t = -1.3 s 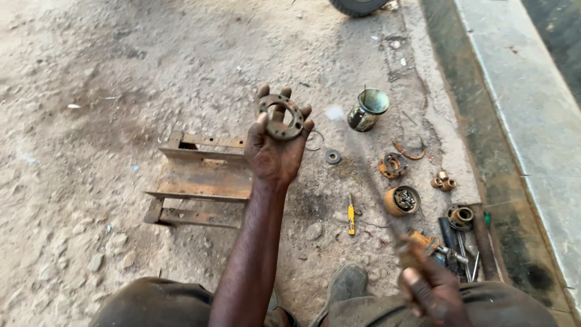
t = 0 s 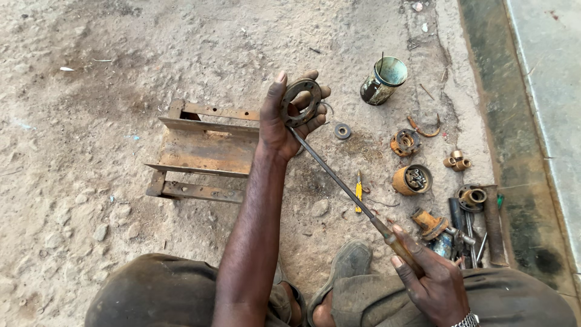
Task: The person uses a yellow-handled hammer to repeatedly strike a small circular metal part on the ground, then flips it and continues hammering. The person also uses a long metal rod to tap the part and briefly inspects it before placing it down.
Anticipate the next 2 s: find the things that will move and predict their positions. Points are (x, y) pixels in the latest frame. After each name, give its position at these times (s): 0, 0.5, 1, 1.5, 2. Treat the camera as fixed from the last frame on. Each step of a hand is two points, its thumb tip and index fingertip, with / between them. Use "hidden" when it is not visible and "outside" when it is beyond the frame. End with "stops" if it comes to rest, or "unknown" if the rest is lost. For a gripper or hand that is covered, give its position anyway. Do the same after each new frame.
metal ring flange with holes: (300, 102) (300, 106) (289, 99) (309, 102) (301, 116)
long screwdriver with amber handle: (359, 203) (363, 201) (360, 201) (354, 226) (367, 227)
left hand: (278, 77)/(313, 74) (275, 80)/(311, 77) (268, 83)/(285, 75) (272, 105)/(302, 69) (293, 106)/(295, 90)
right hand: (395, 260)/(400, 228) (394, 257)/(401, 226) (401, 256)/(392, 231) (379, 283)/(371, 248) (410, 279)/(391, 249)

